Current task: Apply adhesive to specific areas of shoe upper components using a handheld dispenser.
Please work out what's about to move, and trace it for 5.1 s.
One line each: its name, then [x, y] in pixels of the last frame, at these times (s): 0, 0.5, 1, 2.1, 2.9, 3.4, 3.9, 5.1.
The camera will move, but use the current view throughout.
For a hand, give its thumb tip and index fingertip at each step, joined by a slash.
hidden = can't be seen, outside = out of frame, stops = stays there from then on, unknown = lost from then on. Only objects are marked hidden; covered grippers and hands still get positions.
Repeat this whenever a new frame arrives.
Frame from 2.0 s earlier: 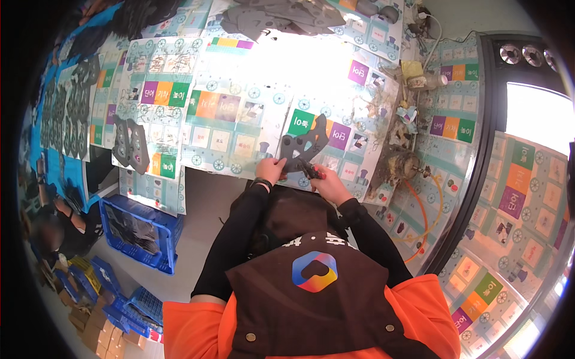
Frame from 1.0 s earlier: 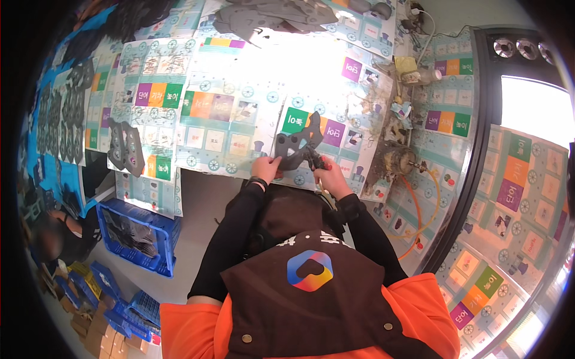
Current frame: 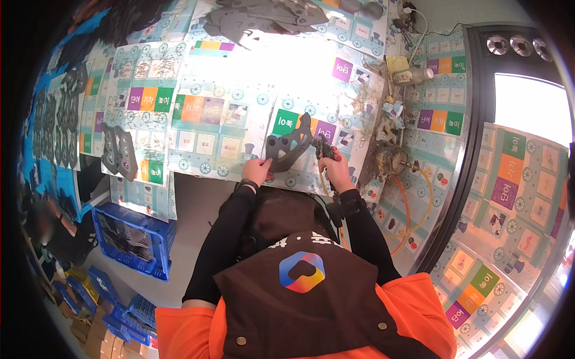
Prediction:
handheld adhesive spray gun: [325, 151] [321, 150] [318, 152] [303, 158] [330, 150] [321, 152] [344, 184] [303, 170]
dark gray shoe upper piece with cutouts: [290, 146] [291, 146] [291, 146] [289, 147] [237, 125] [147, 148] [148, 156] [148, 156]
left hand: [271, 159]/[271, 169] [271, 159]/[271, 169] [272, 159]/[271, 169] [268, 156]/[270, 170] [228, 151]/[227, 152] [166, 153]/[158, 159] [245, 38]/[229, 14] [274, 160]/[275, 168]
right hand: [324, 161]/[322, 156] [319, 160]/[318, 154] [318, 164]/[316, 160] [306, 170]/[305, 168] [331, 163]/[324, 156] [324, 165]/[319, 156] [339, 197]/[337, 185] [306, 184]/[304, 177]

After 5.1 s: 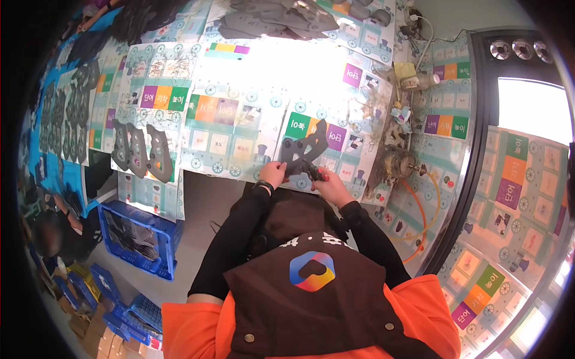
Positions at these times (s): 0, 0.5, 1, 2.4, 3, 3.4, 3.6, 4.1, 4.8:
handheld adhesive spray gun: [314, 172] [311, 171] [314, 168] [336, 153] [331, 156] [329, 155] [327, 156] [321, 162] [313, 167]
right hand: [316, 185]/[314, 179] [312, 180]/[310, 176] [317, 180]/[315, 176] [334, 164]/[334, 157] [330, 167]/[329, 163] [327, 166]/[326, 159] [326, 168]/[325, 163] [322, 175]/[321, 172] [315, 178]/[312, 175]

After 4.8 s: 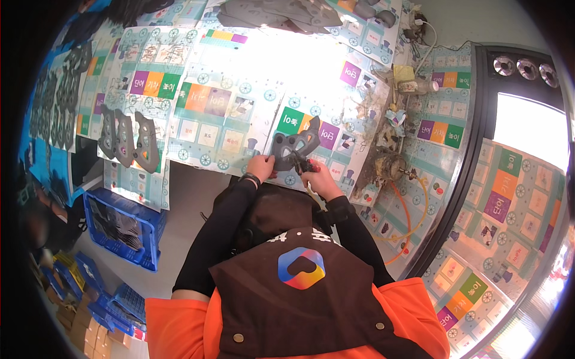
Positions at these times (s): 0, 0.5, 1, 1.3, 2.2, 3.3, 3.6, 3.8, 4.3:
handheld adhesive spray gun: [305, 164] [337, 152] [331, 158] [331, 159] [336, 157] [301, 169] [299, 169] [299, 169] [308, 165]
dark gray shoe upper piece with cutouts: [296, 146] [221, 94] [107, 82] [116, 83] stops
dark gray shoe upper piece with cutouts: hidden hidden hidden hidden [280, 107] [294, 146] stops
left hand: [274, 156]/[274, 165] [216, 124]/[216, 125] [111, 101]/[107, 112] [210, 42]/[199, 46] [257, 123]/[258, 126] [276, 160]/[271, 169] stops
right hand: [306, 176]/[303, 172] [338, 165]/[333, 155] [330, 171]/[326, 160] [329, 173]/[326, 161] [333, 174]/[331, 159] [302, 180]/[300, 175] [300, 179]/[299, 174] [301, 180]/[300, 176] [309, 178]/[307, 172]

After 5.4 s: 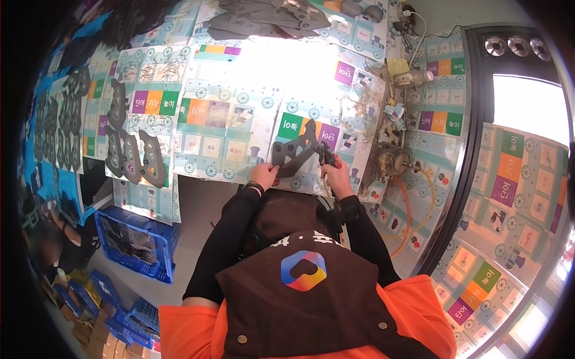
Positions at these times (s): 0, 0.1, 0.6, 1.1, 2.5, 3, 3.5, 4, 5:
handheld adhesive spray gun: [326, 156] [326, 154] [322, 155] [320, 157] [307, 166] [321, 163] [326, 156] [341, 175] [336, 176]
dark gray shoe upper piece with cutouts: [296, 152] [296, 152] [295, 152] [295, 152] [295, 153] [295, 151] [123, 106] [136, 105] [136, 105]
left hand: [278, 165]/[275, 176] [278, 166]/[275, 176] [278, 166]/[275, 175] [278, 166]/[275, 175] [276, 161]/[277, 174] [282, 164]/[277, 165] [128, 129]/[121, 137] [236, 33]/[211, 30] [220, 48]/[216, 49]
right hand: [324, 167]/[324, 163] [325, 167]/[324, 163] [321, 167]/[321, 161] [321, 170]/[319, 165] [309, 177]/[307, 174] [318, 173]/[315, 164] [326, 168]/[322, 159] [338, 189]/[336, 178] [332, 189]/[330, 175]

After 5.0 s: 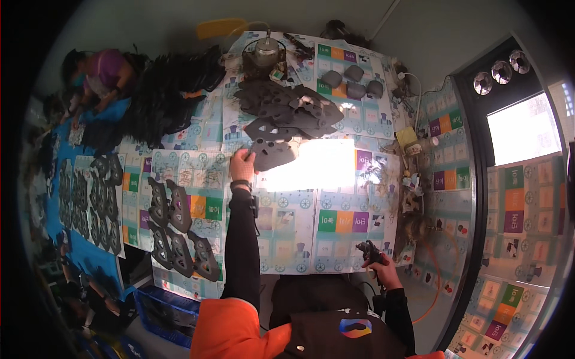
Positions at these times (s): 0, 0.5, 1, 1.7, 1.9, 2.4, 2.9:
handheld adhesive spray gun: [371, 254] [366, 244] [348, 256] [340, 256] [338, 256] [344, 253] [352, 246]
dark gray shoe upper piece with cutouts: [274, 153] [311, 224] [327, 239] stops
left hand: [246, 155]/[242, 155] [297, 239]/[293, 238] [317, 253]/[315, 259] stops
right hand: [369, 266]/[366, 255] [369, 256]/[363, 248] [354, 266]/[350, 261] [346, 264]/[344, 262] [346, 266]/[342, 262] [349, 261]/[347, 259] [354, 256]/[352, 251]

